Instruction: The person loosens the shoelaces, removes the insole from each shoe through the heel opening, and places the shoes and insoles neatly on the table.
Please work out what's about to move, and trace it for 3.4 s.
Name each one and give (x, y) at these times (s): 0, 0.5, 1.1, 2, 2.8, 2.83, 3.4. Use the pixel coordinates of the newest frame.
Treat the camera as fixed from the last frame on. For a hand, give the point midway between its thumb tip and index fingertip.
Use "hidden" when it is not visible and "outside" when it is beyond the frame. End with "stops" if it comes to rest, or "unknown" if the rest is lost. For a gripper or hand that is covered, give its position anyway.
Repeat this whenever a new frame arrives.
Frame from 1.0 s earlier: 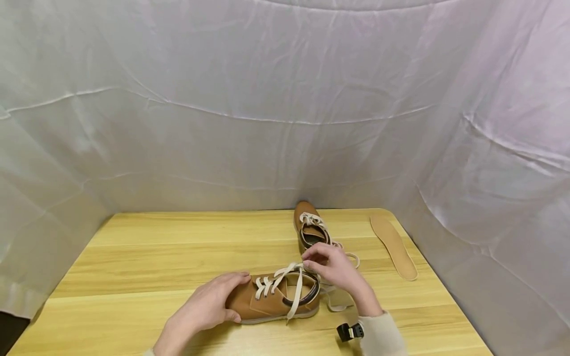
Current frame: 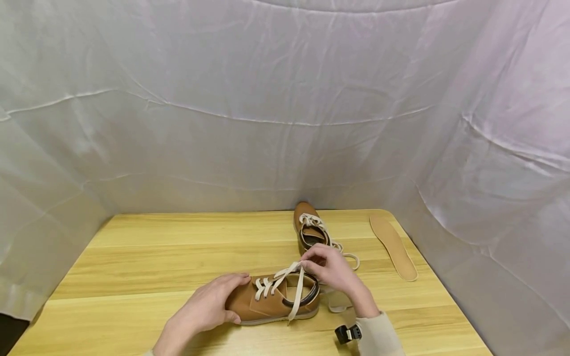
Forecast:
right hand: (303, 264) (312, 255) (333, 241) (324, 256) (302, 274) (302, 274) (308, 263)

